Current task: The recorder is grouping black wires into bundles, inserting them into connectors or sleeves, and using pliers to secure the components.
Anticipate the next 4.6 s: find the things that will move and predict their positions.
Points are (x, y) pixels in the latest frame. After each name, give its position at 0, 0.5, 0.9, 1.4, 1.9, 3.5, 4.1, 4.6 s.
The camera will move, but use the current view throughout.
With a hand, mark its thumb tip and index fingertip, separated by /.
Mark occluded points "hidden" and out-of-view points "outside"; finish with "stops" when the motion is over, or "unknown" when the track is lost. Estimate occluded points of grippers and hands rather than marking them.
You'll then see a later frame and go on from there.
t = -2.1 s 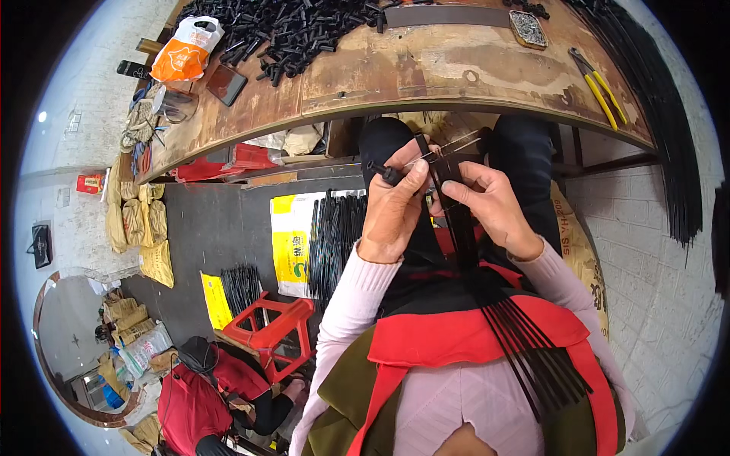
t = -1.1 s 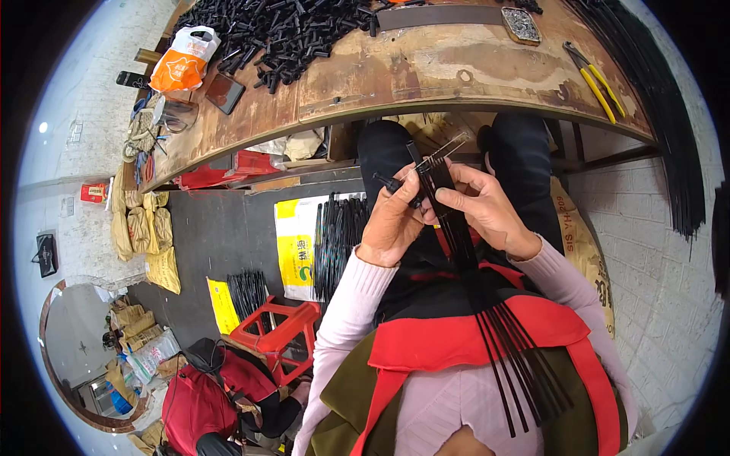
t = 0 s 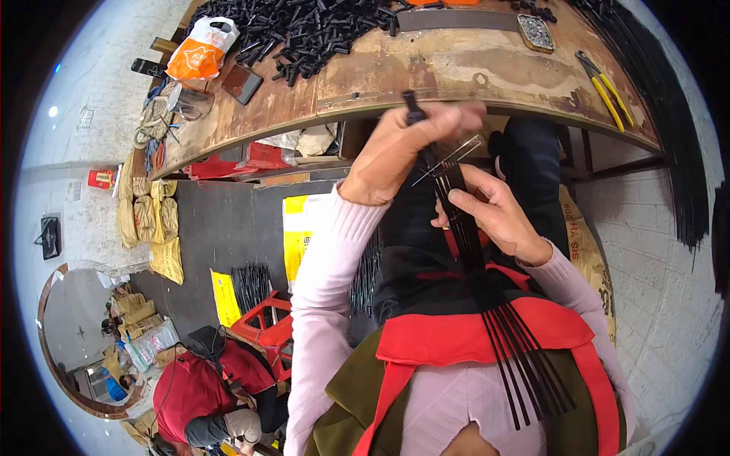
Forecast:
bundle of black umbrella ribs: (472, 262) (472, 254) (471, 255) (472, 255) (473, 254) (430, 189) (404, 177) (403, 171)
black plastic runner sleeve: (414, 112) (417, 120) (418, 126) (418, 122) (426, 125) (392, 119) (373, 109) (377, 107)
left hand: (450, 117)/(469, 116) (425, 136)/(424, 125) (425, 133)/(425, 118) (427, 134)/(420, 121) (427, 137)/(430, 120) (409, 171)/(403, 142) (379, 140)/(390, 119) (363, 131)/(390, 114)
right hand: (452, 194)/(435, 179) (454, 185)/(439, 174) (454, 183)/(438, 172) (453, 182)/(436, 171) (457, 177)/(439, 169) (437, 175)/(429, 160) (417, 161)/(407, 157) (420, 156)/(417, 154)

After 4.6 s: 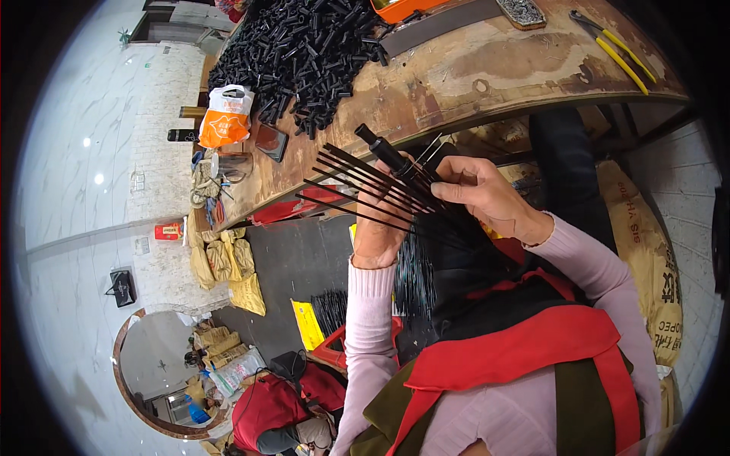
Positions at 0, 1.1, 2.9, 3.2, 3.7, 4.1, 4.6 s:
bundle of black umbrella ribs: (422, 207) (417, 206) (425, 205) (411, 212) (439, 190) (455, 204) (463, 232)
black plastic runner sleeve: (383, 150) (398, 132) (400, 156) (404, 182) (427, 162) (441, 159) (475, 189)
yellow-handled pliers: (610, 44) (610, 44) (610, 44) (610, 44) (602, 33) (543, 196) (552, 245)
left hand: (376, 179)/(399, 153) (441, 180)/(417, 165) (437, 187)/(438, 175) (442, 198)/(449, 191) (478, 186)/(472, 171) (482, 200)/(488, 167) (500, 239)/(511, 194)
right hand: (435, 190)/(432, 188) (443, 194)/(441, 180) (445, 195)/(424, 193) (478, 215)/(467, 209) (613, 57)/(606, 45) (546, 212)/(524, 183) (534, 275)/(525, 235)

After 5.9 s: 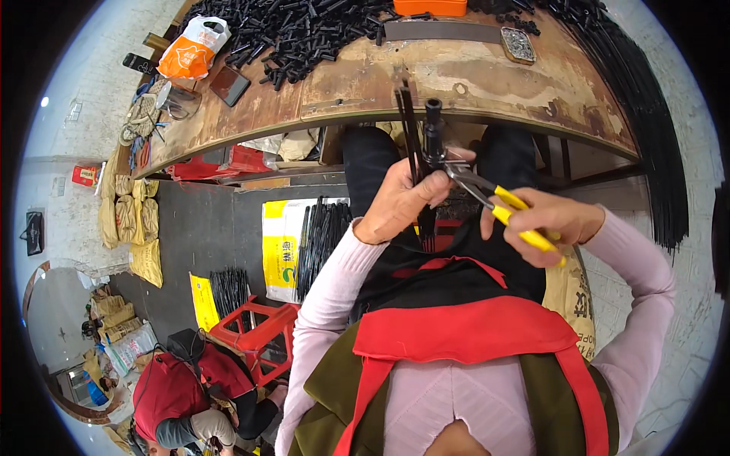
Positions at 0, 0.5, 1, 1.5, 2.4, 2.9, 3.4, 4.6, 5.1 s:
bundle of black umbrella ribs: (419, 177) (408, 177) (411, 183) (403, 180) (407, 184) (418, 185) (400, 174) (411, 179) (414, 177)
black plastic runner sleeve: (433, 131) (419, 130) (422, 137) (416, 133) (420, 137) (434, 139) (401, 126) (422, 132) (424, 132)
yellow-handled pliers: (500, 203) (484, 188) (495, 190) (488, 191) (491, 206) (509, 197) (486, 168) (498, 170) (498, 176)
left hand: (448, 172)/(465, 155) (436, 173)/(446, 171) (439, 177)/(443, 191) (432, 180)/(439, 177) (434, 179)/(450, 185) (448, 179)/(447, 195) (424, 157)/(426, 164) (444, 173)/(442, 171) (446, 173)/(445, 169)
right hand: (502, 238)/(491, 222) (480, 202)/(484, 206) (500, 197)/(499, 209) (489, 195)/(492, 220) (482, 211)/(482, 217) (498, 198)/(513, 208) (500, 180)/(472, 136) (498, 194)/(496, 151) (505, 202)/(499, 162)

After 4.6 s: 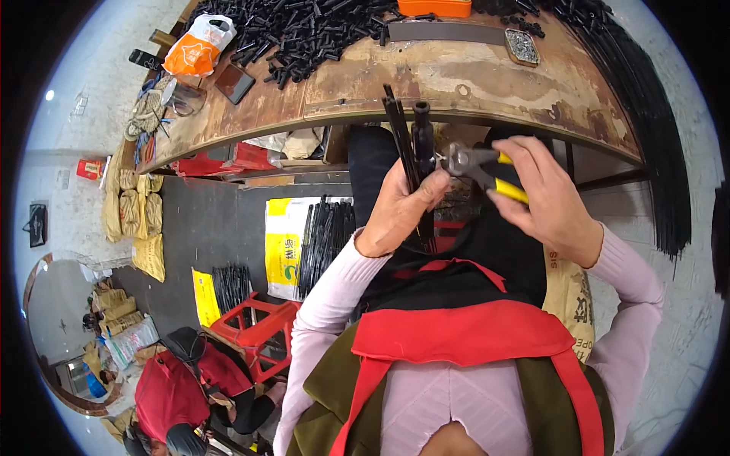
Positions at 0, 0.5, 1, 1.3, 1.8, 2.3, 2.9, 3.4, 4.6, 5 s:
bundle of black umbrella ribs: (412, 180) (415, 178) (416, 176) (421, 191) (421, 194) (416, 191) (401, 217) (425, 160) (406, 181) (421, 203)
black plastic runner sleeve: (423, 133) (425, 133) (426, 130) (440, 156) (441, 164) (429, 156) (412, 208) (435, 127) (415, 146) (439, 160)
yellow-handled pliers: (496, 172) (495, 176) (496, 171) (506, 220) (506, 226) (486, 212) (494, 229) (515, 50) (528, 126) (513, 184)
left hand: (444, 175)/(443, 173) (447, 174)/(446, 170) (448, 167)/(451, 145) (460, 206)/(471, 180) (462, 208)/(475, 179) (456, 200)/(458, 190) (445, 240)/(448, 181) (453, 151)/(460, 138) (413, 171)/(442, 148) (421, 185)/(464, 170)
right hand: (498, 196)/(497, 153) (506, 204)/(501, 164) (511, 187)/(509, 153) (511, 256)/(494, 234) (513, 265)/(495, 237) (484, 226)/(473, 224) (499, 227)/(508, 220) (534, 58)/(527, 49) (479, 150)/(481, 141) (467, 193)/(469, 185)

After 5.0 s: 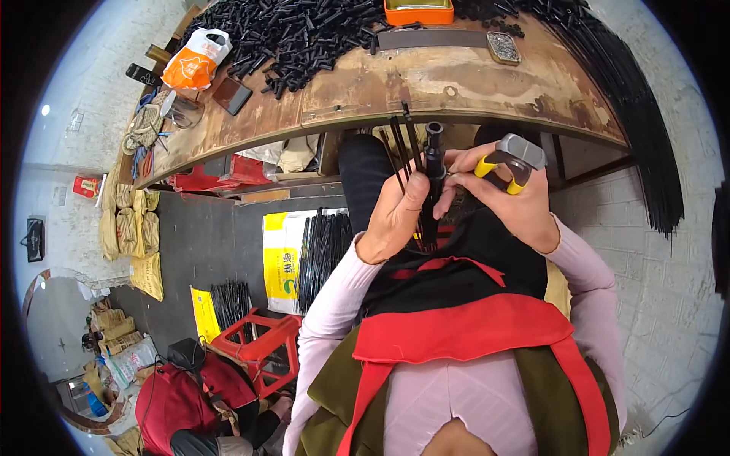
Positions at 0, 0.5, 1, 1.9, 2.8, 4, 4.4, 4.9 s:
bundle of black umbrella ribs: (420, 192) (414, 189) (408, 177) (422, 175) (459, 187) stops
black plastic runner sleeve: (433, 150) (430, 149) (419, 135) (443, 140) (266, 139) hidden hidden hidden
yellow-handled pliers: (504, 166) (494, 169) (491, 183) (508, 169) (526, 89) stops
left hand: (419, 172)/(457, 160) (415, 169)/(452, 155) (402, 151)/(453, 151) (418, 153)/(459, 162) (244, 148)/(276, 120) (464, 186)/(455, 159) (463, 176)/(447, 168) (461, 167)/(458, 162)
right hand: (462, 180)/(463, 172) (457, 178)/(458, 166) (488, 193)/(486, 193) (511, 190)/(503, 193) (496, 227)/(484, 176) (468, 190)/(469, 163) (467, 181)/(480, 165) (477, 174)/(488, 160)

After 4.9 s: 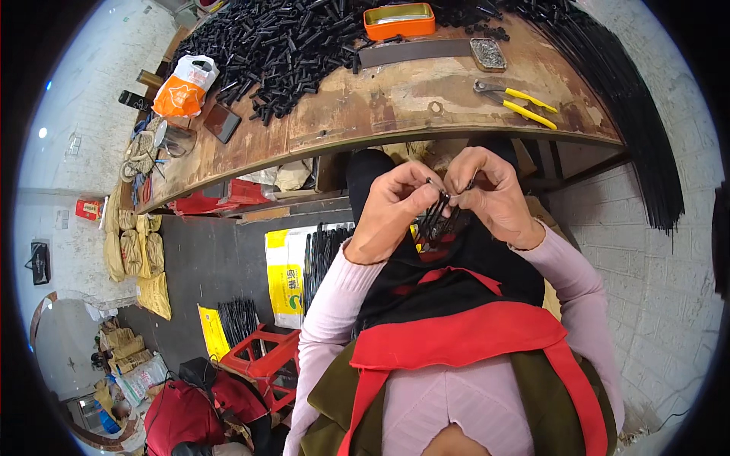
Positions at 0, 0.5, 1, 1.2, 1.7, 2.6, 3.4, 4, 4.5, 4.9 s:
bundle of black umbrella ribs: (433, 217) (441, 214) (440, 176) (442, 179) (452, 196) (450, 235) (447, 233) (515, 199) (547, 189) (526, 179)
small black notched cap: hidden hidden (502, 44) (501, 40) (487, 124) (502, 155) (497, 161) (539, 176) (563, 177) (540, 160)
left hand: (441, 197)/(438, 191) (442, 206)/(434, 195) (451, 164)/(439, 158) (452, 165)/(449, 149) (484, 170)/(490, 144) (494, 201)/(505, 169) (489, 189)/(492, 168) (517, 190)/(515, 179) (542, 189)/(537, 174) (534, 181)/(524, 165)
right hand: (455, 205)/(466, 188) (458, 196)/(468, 177) (506, 42)/(511, 38) (503, 41)/(506, 35) (501, 120)/(488, 109) (516, 155)/(509, 147) (514, 162)/(507, 157) (536, 196)/(550, 177) (566, 200)/(573, 179) (541, 176)/(548, 158)

